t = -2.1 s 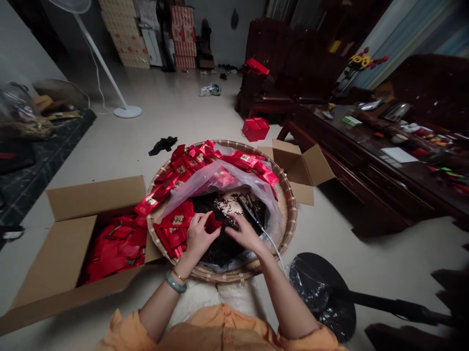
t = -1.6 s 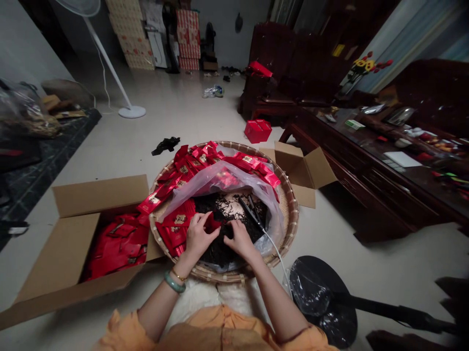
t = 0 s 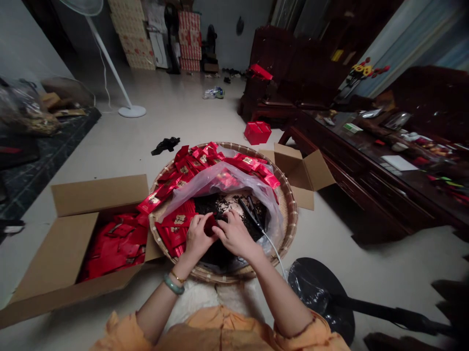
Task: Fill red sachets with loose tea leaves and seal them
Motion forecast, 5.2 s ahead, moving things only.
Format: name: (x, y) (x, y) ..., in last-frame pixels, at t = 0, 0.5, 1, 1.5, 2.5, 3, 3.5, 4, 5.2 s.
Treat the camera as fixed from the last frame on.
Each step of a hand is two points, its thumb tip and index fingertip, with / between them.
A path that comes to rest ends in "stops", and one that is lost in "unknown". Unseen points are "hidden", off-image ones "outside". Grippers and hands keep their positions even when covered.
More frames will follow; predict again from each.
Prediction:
red foil sachet: (210, 226) (209, 228) (213, 231) (209, 229) (213, 231) (211, 229) (216, 239) (221, 234) (221, 238)
left hand: (216, 229)/(213, 214) (216, 231)/(212, 219) (222, 239)/(217, 224) (219, 233)/(214, 223) (221, 233)/(221, 224) (218, 233)/(219, 221) (228, 230)/(226, 225) (226, 243)/(222, 237) (219, 228)/(223, 245)
right hand: (214, 228)/(215, 228) (213, 239)/(215, 228) (219, 222)/(214, 221) (215, 230)/(213, 223) (230, 223)/(231, 222) (215, 234)/(219, 228) (214, 219)/(219, 215) (224, 208)/(234, 216) (230, 233)/(228, 237)

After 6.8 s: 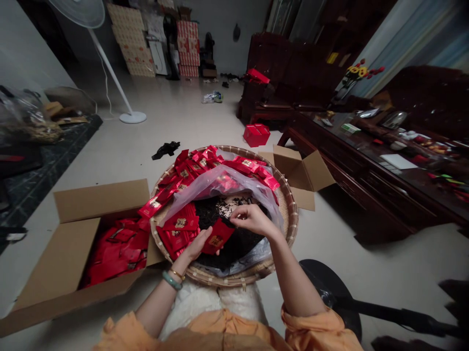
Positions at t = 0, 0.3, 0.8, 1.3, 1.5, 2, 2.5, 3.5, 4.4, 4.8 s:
red foil sachet: (218, 237) (216, 235) (220, 236) (217, 233) (219, 233) (221, 248) (218, 252) (217, 244) stops
black corded heat sealer: (255, 220) (255, 220) (255, 220) (255, 220) (255, 220) (255, 220) (255, 220) (231, 219) (230, 220) (228, 221)
left hand: (213, 227)/(222, 239) (211, 224)/(222, 232) (227, 236)/(227, 237) (214, 223)/(224, 231) (220, 230)/(225, 232) (226, 231)/(229, 240) (229, 234)/(230, 240) (227, 235)/(227, 233) (213, 222)/(228, 240) (212, 222)/(226, 240)
right hand: (231, 221)/(230, 223) (236, 206)/(235, 202) (217, 220)/(229, 225) (222, 221)/(224, 218) (220, 223)/(219, 211) (214, 219)/(226, 224) (214, 219)/(224, 227) (227, 223)/(225, 223) (229, 222)/(229, 226) (226, 224)/(229, 230)

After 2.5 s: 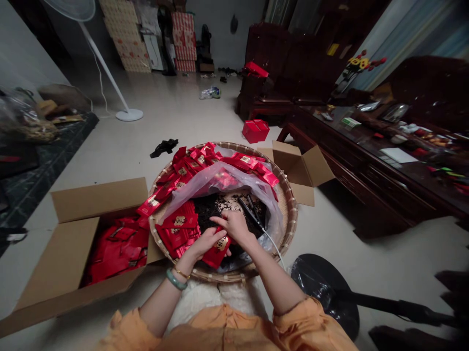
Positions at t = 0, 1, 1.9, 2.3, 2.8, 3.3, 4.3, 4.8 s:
red foil sachet: (218, 249) (216, 242) (214, 241) (213, 242) (213, 243) (213, 243) (217, 249) (213, 240)
black corded heat sealer: (251, 214) (228, 215) (228, 217) (225, 218) (225, 218) (226, 219) (236, 215) (240, 214)
left hand: (228, 231)/(229, 237) (226, 232)/(226, 230) (212, 219)/(227, 237) (211, 220)/(226, 237) (212, 220)/(226, 237) (212, 220)/(226, 237) (221, 226)/(231, 240) (212, 222)/(226, 239)
right hand: (213, 216)/(224, 224) (226, 220)/(224, 220) (228, 219)/(229, 223) (225, 221)/(228, 227) (225, 221)/(228, 228) (225, 222)/(228, 228) (214, 219)/(224, 223) (238, 222)/(241, 210)

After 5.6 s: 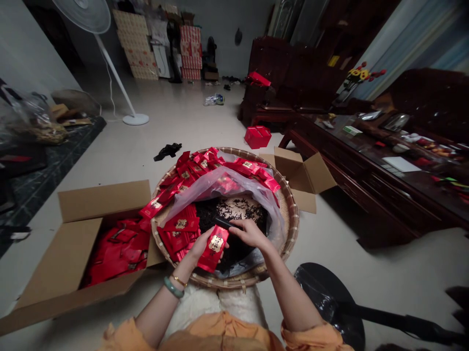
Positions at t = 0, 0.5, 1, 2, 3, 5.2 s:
black corded heat sealer: (228, 225) (243, 217) (244, 219) (246, 224) stops
left hand: (214, 226)/(227, 244) (215, 225)/(227, 238) (219, 230)/(231, 244) (199, 202)/(211, 200) (217, 238)/(218, 234) (216, 254)/(219, 231)
right hand: (230, 229)/(226, 229) (242, 220)/(241, 214) (224, 219)/(228, 226) (196, 227)/(197, 228) (230, 232)/(227, 220) (225, 232)/(213, 248)

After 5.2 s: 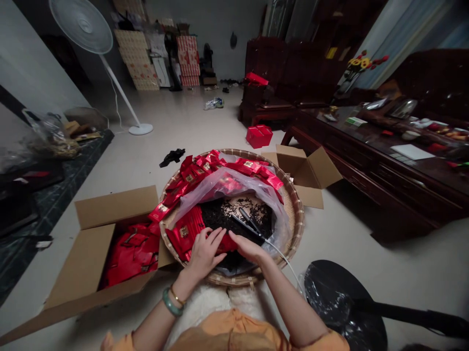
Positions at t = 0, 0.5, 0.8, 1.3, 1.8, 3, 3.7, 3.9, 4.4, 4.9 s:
red foil sachet: (225, 243) (213, 235) (207, 229) (205, 228) (206, 227) (219, 225) stops
handful of dark tea leaves: hidden hidden hidden hidden (224, 230) (238, 209) (235, 211) (230, 215) hidden hidden
left hand: (222, 252)/(224, 230) (213, 241)/(214, 226) (208, 230)/(203, 219) (208, 229)/(202, 217) (209, 229)/(202, 216) (221, 230)/(217, 217) (223, 230)/(220, 216) (223, 230)/(220, 216) (222, 230)/(218, 217) (222, 228)/(215, 214)
right hand: (229, 231)/(219, 247) (238, 214)/(223, 229) (221, 234)/(228, 219) (212, 236)/(216, 222) (218, 230)/(219, 227) (244, 200)/(241, 201) (246, 199)/(237, 201) (243, 200)/(232, 202) (238, 203)/(223, 210) (233, 211)/(229, 207)

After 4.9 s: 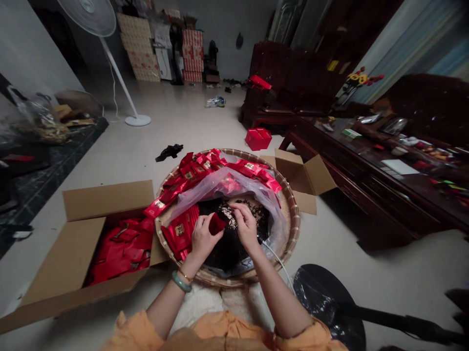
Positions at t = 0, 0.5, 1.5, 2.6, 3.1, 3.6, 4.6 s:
red foil sachet: (216, 225) (219, 226) (219, 238) (213, 235) (212, 243) (216, 235) (215, 218)
left hand: (220, 228)/(215, 213) (223, 234)/(220, 215) (224, 231)/(226, 226) (211, 220)/(216, 219) (218, 230)/(221, 225) (220, 223)/(220, 225) (219, 219)/(221, 220)
right hand: (236, 212)/(231, 208) (226, 226)/(224, 224) (228, 217)/(226, 217) (233, 228)/(234, 225) (237, 220)/(233, 220) (240, 208)/(236, 208) (231, 193)/(219, 202)

